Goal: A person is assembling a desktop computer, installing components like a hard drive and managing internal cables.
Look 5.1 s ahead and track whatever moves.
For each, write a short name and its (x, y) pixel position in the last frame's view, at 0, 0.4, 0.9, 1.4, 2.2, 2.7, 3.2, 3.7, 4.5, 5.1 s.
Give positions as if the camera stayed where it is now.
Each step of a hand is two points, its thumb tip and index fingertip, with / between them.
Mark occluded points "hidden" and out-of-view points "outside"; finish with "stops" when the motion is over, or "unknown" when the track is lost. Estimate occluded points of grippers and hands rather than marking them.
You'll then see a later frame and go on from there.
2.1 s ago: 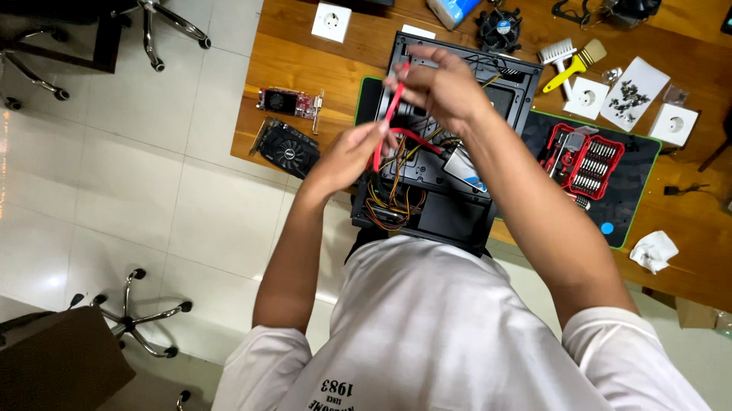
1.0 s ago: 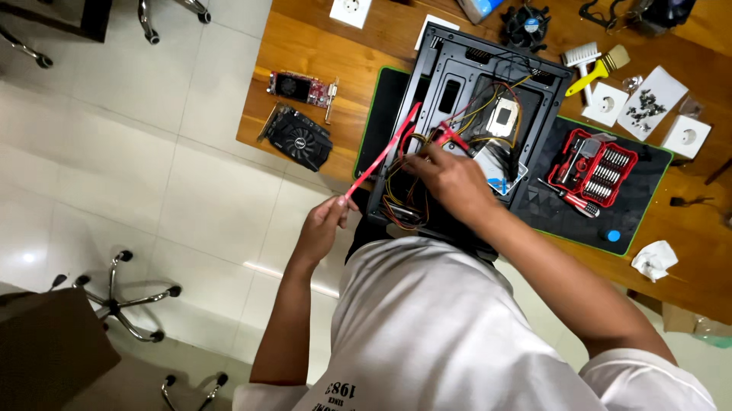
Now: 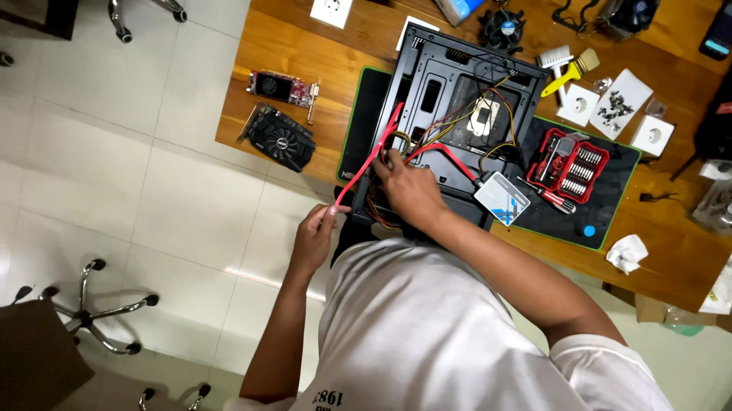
long red SATA cable: (373, 155) (377, 158) (372, 158) (378, 154) (389, 145) (395, 145) (374, 133) (388, 142) (400, 118) (406, 101)
hard drive with green circuit board: (386, 212) (386, 212) (393, 220) (390, 218) (395, 214) (382, 212) (382, 211) (392, 210) (400, 205) (407, 198)
left hand: (332, 207)/(348, 208) (342, 211)/(351, 206) (348, 218)/(350, 214) (369, 223)/(365, 211) (383, 203)/(377, 195) (376, 204)/(368, 197) (364, 198)/(358, 189) (384, 207)/(375, 202) (399, 182)/(389, 176) (410, 166)/(400, 159)
right hand: (387, 186)/(376, 165) (410, 189)/(410, 187) (414, 228)/(413, 220) (394, 226)/(405, 221) (407, 223)/(405, 212) (397, 219)/(397, 217) (399, 215)/(394, 211) (408, 213)/(403, 211) (424, 197)/(419, 193) (437, 185)/(433, 179)

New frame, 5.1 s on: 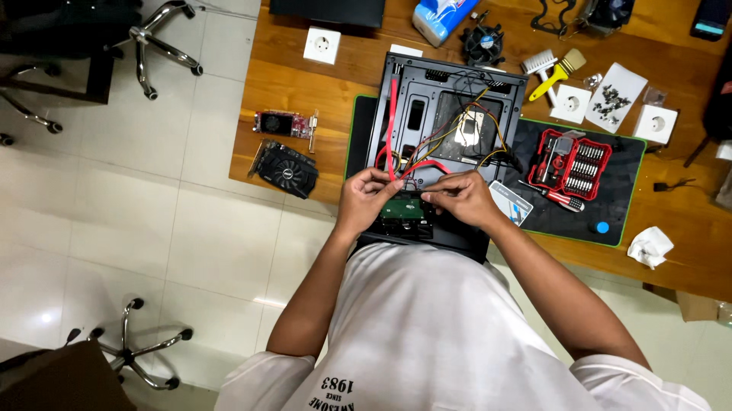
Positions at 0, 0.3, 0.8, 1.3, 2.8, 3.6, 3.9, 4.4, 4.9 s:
long red SATA cable: (390, 126) (394, 124) (393, 124) (393, 125) (386, 165) (391, 174) (387, 171) (375, 164) (371, 167)
hard drive with green circuit board: (403, 213) (403, 212) (403, 211) (403, 212) (393, 233) (393, 234) (388, 230) (377, 226) (376, 228)
bundle of yellow, red and black power wires: (415, 154) (415, 154) (415, 154) (415, 154) (415, 154) (415, 154) (415, 154) (392, 183) (390, 185)
left hand: (401, 184)/(391, 179) (402, 180)/(394, 175) (399, 181)/(391, 179) (398, 184)/(390, 183) (379, 224)/(380, 224) (383, 234)/(381, 229) (376, 228)/(371, 221) (367, 214)/(357, 205) (363, 215)/(350, 194)
right hand: (427, 198)/(421, 193) (426, 197)/(421, 192) (425, 193)/(420, 189) (424, 195)/(420, 188) (397, 235)/(398, 227) (408, 238)/(400, 236) (402, 237)/(395, 235) (393, 188)/(390, 182) (384, 195)/(374, 186)

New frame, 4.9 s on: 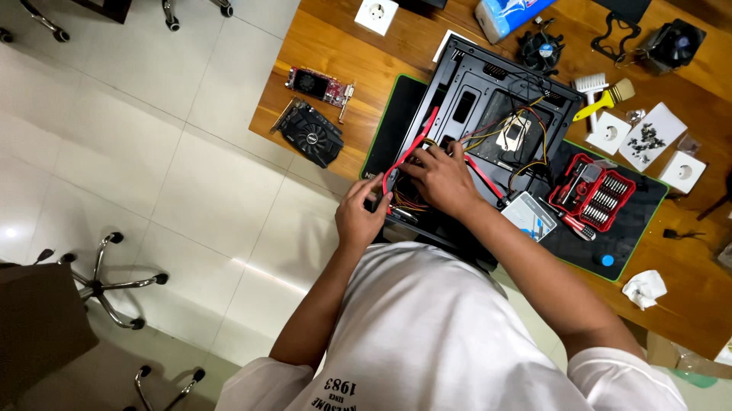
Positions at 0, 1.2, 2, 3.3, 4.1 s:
long red SATA cable: (409, 150) (415, 146) (419, 150) (413, 150) (425, 128)
left hand: (389, 196)/(382, 173) (385, 197)/(391, 166) (395, 197)/(404, 184) (395, 208)/(393, 180) (398, 194)/(410, 164)
right hand: (412, 181)/(405, 170) (413, 189)/(401, 179) (418, 173)/(416, 157) (409, 156)/(420, 130) (410, 161)/(411, 157)

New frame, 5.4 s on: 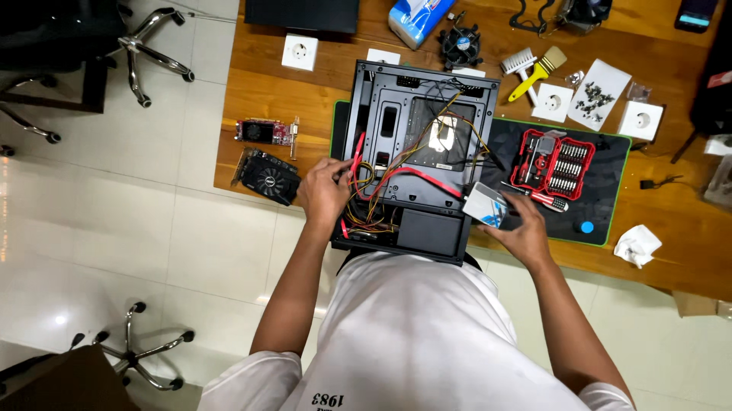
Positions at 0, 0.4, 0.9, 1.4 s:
silver and blue SSD: (485, 205) (458, 183) (435, 178) (434, 179)
red SATA cable of the SSD: (415, 172) (392, 162) (375, 162) (376, 163)
right hand: (483, 230)/(499, 192) (459, 212)/(476, 170) (441, 204)/(452, 168) (445, 206)/(448, 172)

